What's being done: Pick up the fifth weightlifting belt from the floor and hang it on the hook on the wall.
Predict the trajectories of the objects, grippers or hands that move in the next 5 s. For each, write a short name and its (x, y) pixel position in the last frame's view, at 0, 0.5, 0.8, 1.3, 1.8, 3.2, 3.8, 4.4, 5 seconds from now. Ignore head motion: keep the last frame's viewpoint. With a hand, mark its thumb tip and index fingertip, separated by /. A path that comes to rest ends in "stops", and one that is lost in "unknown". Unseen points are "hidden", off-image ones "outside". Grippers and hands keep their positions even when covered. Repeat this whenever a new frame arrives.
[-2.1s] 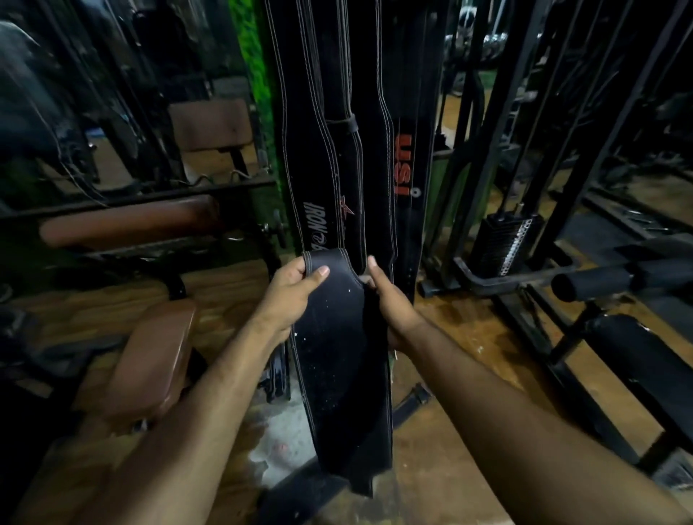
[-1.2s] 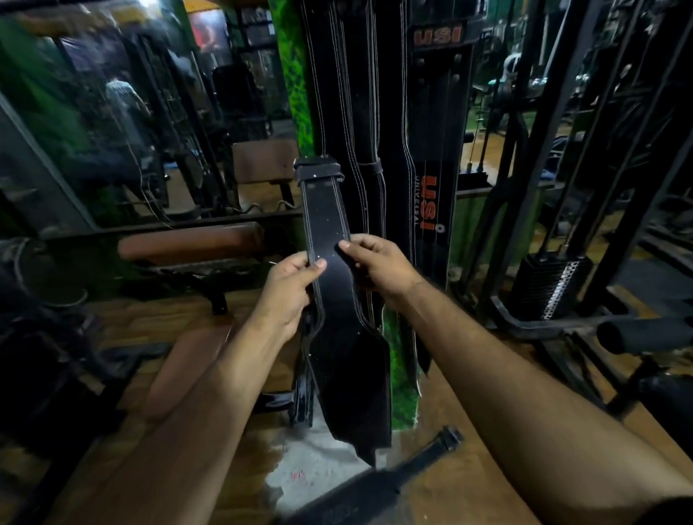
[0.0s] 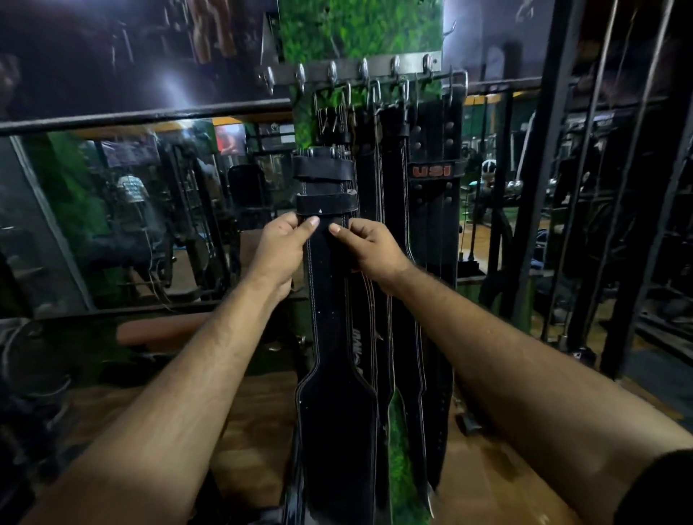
black leather weightlifting belt with white specks: (337, 401) (336, 342) (326, 350) (298, 339) (299, 352) (289, 351) (294, 352) (301, 369) (278, 379)
left hand: (313, 221)/(321, 224) (315, 182)/(318, 196) (317, 248)/(311, 261) (306, 229)/(311, 226) (301, 297)/(306, 282) (250, 156)/(261, 174) (245, 156)/(255, 169) (261, 172)/(274, 188) (249, 171)/(245, 165)
right hand: (330, 230)/(335, 245) (322, 144)/(323, 172) (313, 151)/(315, 180) (319, 148)/(317, 169) (310, 161)/(306, 187) (281, 316)/(284, 307) (280, 324)/(288, 320) (292, 186)/(296, 181) (275, 177)/(280, 175)

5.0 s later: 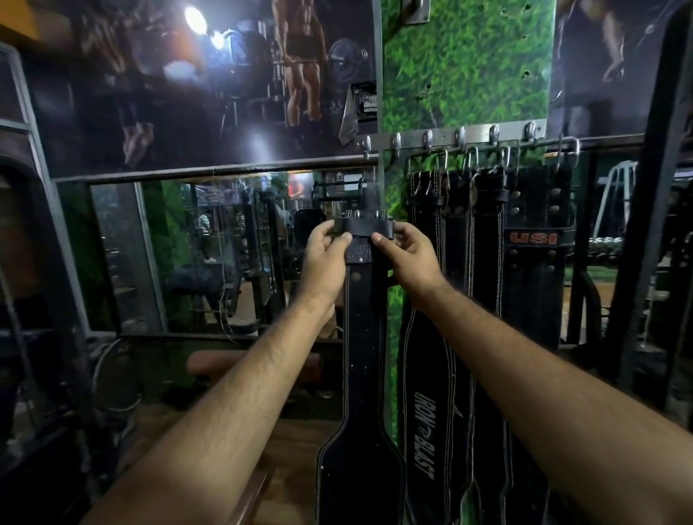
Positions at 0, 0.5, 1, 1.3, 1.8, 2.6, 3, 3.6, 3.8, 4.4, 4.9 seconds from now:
black leather weightlifting belt with white specks: (361, 455) (394, 443) (401, 404) (395, 385) (388, 367) (406, 373) (396, 388) (395, 406) (395, 412) (389, 438) (395, 472)
left hand: (350, 230)/(343, 223) (351, 218)/(344, 212) (376, 183)/(386, 184) (375, 155)/(378, 179) (386, 161)/(383, 173) (397, 220)/(399, 228) (400, 293)/(386, 307) (384, 372)/(385, 368) (385, 388)/(385, 382) (389, 489)/(380, 483) outside
right hand: (372, 237)/(376, 234) (379, 231)/(384, 210) (401, 193)/(400, 175) (400, 179)/(399, 177) (402, 176)/(415, 167) (397, 248)/(413, 269) (395, 305)/(414, 327) (401, 382)/(404, 377) (401, 424)/(405, 413) (391, 497)/(398, 492) outside

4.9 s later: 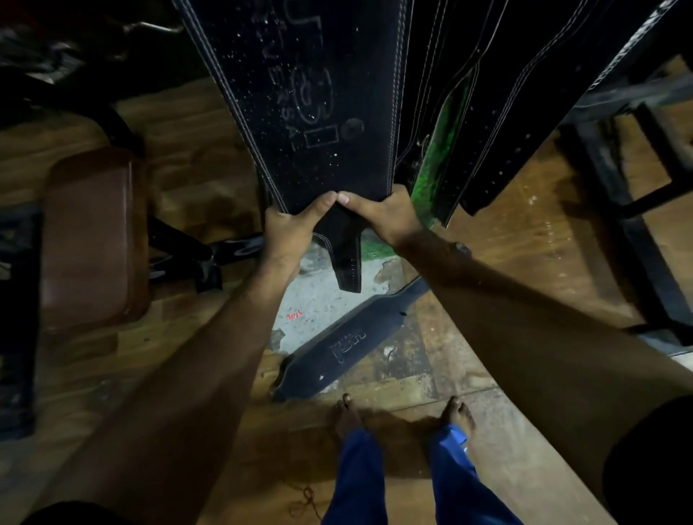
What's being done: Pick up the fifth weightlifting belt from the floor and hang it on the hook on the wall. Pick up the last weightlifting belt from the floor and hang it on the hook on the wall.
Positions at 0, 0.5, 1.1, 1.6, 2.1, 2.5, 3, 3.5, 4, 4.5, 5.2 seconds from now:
black leather weightlifting belt with white specks: (314, 87) (339, 148) hidden hidden hidden hidden hidden hidden hidden hidden hidden
black leather weightlifting belt with crossed loops: (344, 344) (344, 344) (367, 332) (370, 327) (398, 316) (473, 368) hidden hidden hidden hidden hidden
left hand: (336, 192)/(313, 188) (343, 248)/(335, 262) (380, 321)/(371, 321) (381, 313)/(362, 309) (425, 279)/(392, 282) (463, 257)/(445, 273) (579, 161)/(543, 233) unknown
right hand: (345, 205)/(345, 189) (360, 245)/(371, 239) (386, 321)/(387, 328) (398, 317)/(389, 325) (445, 289)/(430, 294) (522, 261)/(473, 284) (686, 209)/(609, 236) unknown

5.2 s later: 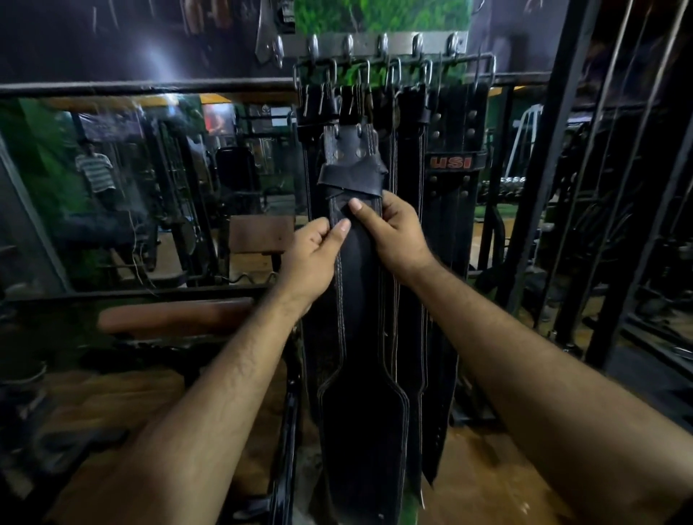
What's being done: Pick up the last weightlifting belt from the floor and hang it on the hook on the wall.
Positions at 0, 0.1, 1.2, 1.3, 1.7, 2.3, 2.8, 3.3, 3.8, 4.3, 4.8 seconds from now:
black leather weightlifting belt with crossed loops: (363, 406) (361, 397) (368, 397) (365, 399) (346, 407) (333, 421) (355, 448) (380, 467) (357, 488) (283, 430) (257, 351)
left hand: (349, 217)/(335, 249) (349, 206)/(340, 238) (368, 339)/(371, 320) (362, 350)/(366, 329) (320, 232)/(332, 229) (288, 214)/(295, 223) (306, 243)/(308, 258) (332, 299)/(338, 303) (313, 341)/(318, 319) (260, 252)/(265, 268) (255, 176)/(262, 183)
right hand: (354, 205)/(350, 203) (357, 186)/(351, 185) (356, 192)/(358, 210) (354, 195)/(354, 206) (331, 220)/(324, 226) (306, 379)/(320, 374) (317, 369)/(335, 377) (371, 314)/(370, 336) (333, 319)/(344, 321) (280, 263)/(292, 275) (274, 189)/(274, 184)

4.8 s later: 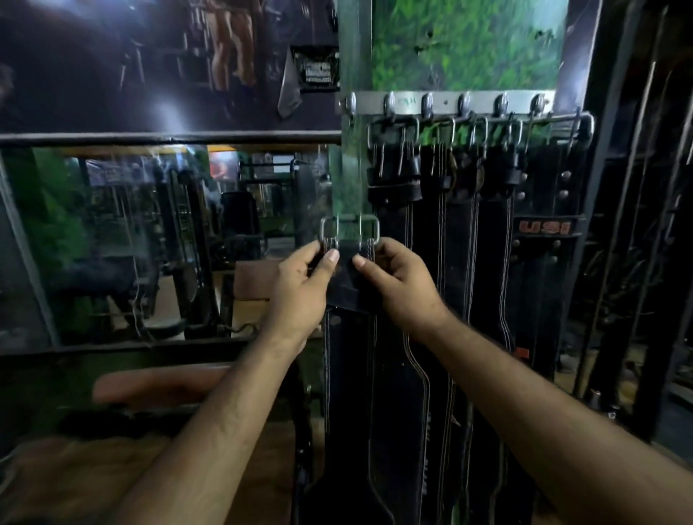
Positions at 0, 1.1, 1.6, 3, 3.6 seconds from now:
black leather weightlifting belt with crossed loops: (346, 487) (360, 382) (355, 423) (356, 462) (361, 476)
left hand: (336, 247)/(335, 251) (339, 177)/(348, 184) (356, 294)/(347, 317) outside/(349, 523) outside
right hand: (357, 262)/(354, 254) (347, 189)/(358, 204) (356, 314)/(380, 334) outside/(369, 522) outside

